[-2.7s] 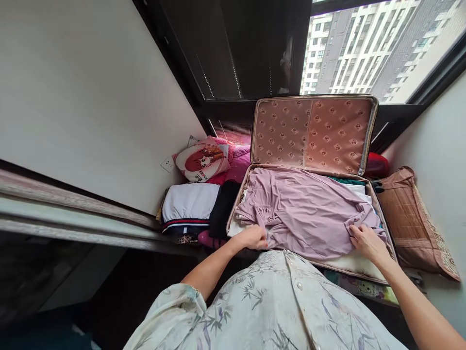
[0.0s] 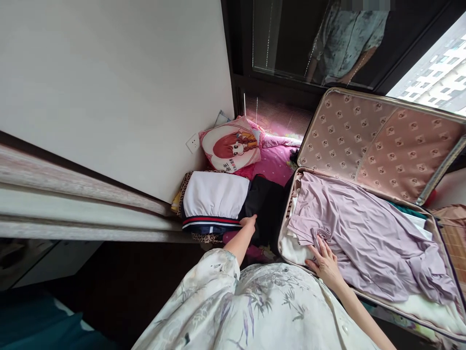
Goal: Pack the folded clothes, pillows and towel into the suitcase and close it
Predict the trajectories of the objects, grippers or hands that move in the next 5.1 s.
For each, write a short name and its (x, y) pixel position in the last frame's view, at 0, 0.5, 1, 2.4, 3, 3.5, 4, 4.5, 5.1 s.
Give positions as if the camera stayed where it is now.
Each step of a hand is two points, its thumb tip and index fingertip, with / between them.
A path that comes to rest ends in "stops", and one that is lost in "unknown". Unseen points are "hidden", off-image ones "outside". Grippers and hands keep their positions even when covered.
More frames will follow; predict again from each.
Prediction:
folded black garment: (264, 207) (267, 206) (266, 207) (323, 221) (323, 215) (322, 217) (322, 217) (322, 217) hidden
white garment with navy and red stripes: (214, 199) (214, 199) (214, 199) (214, 199) (214, 199) (220, 198) (227, 200) (241, 205) (315, 214)
left hand: (255, 215)/(249, 215) (260, 221)/(257, 213) (259, 219)/(248, 214) (302, 237)/(293, 216) (329, 263)/(329, 239) (215, 216)/(202, 215) (221, 199)/(214, 200) (244, 203)/(238, 201) unknown
right hand: (309, 258)/(307, 247) (310, 258)/(308, 247) (310, 258)/(308, 246) (356, 213)/(356, 208) (322, 223)/(321, 210) (323, 223)/(323, 210) (324, 223)/(325, 212) (322, 222)/(323, 211) (365, 230)/(360, 219)

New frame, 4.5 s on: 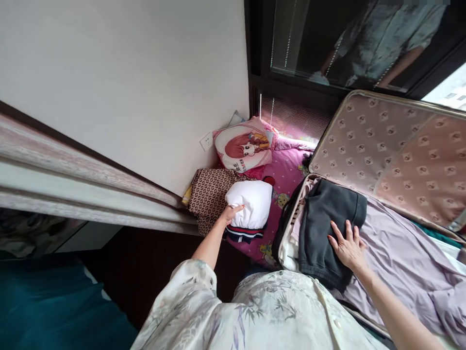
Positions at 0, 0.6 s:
white garment with navy and red stripes: (248, 206) (325, 226)
right hand: (331, 236)/(334, 224) (381, 253)/(377, 239)

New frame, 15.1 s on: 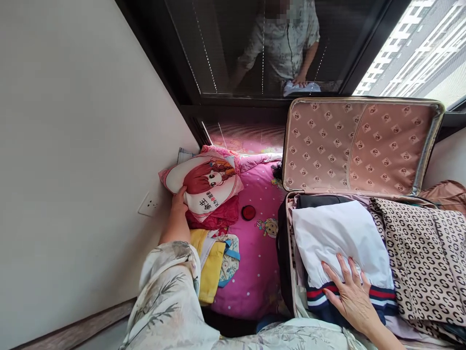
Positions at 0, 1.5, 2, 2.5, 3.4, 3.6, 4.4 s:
pink cartoon girl pillow: hidden hidden (430, 341) (362, 269) (401, 261) (408, 259) (409, 249)
white and blue checked pillow: hidden hidden hidden outside (369, 256) (337, 257) (356, 265)

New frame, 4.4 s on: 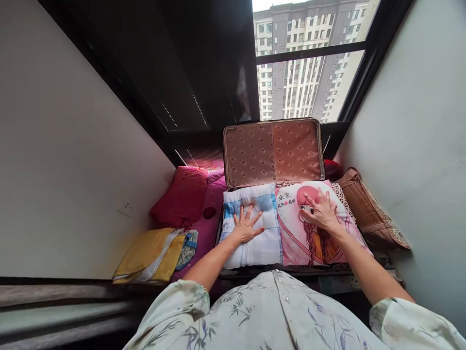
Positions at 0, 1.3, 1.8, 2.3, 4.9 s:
yellow towel: (151, 256) (137, 259) hidden hidden (280, 218)
left hand: (262, 227)/(259, 210) (148, 275)/(142, 281) unknown
right hand: (305, 209)/(307, 195) (245, 233)/(245, 222) (247, 233)/(249, 221) (248, 232)/(251, 221) (335, 207)/(334, 205)

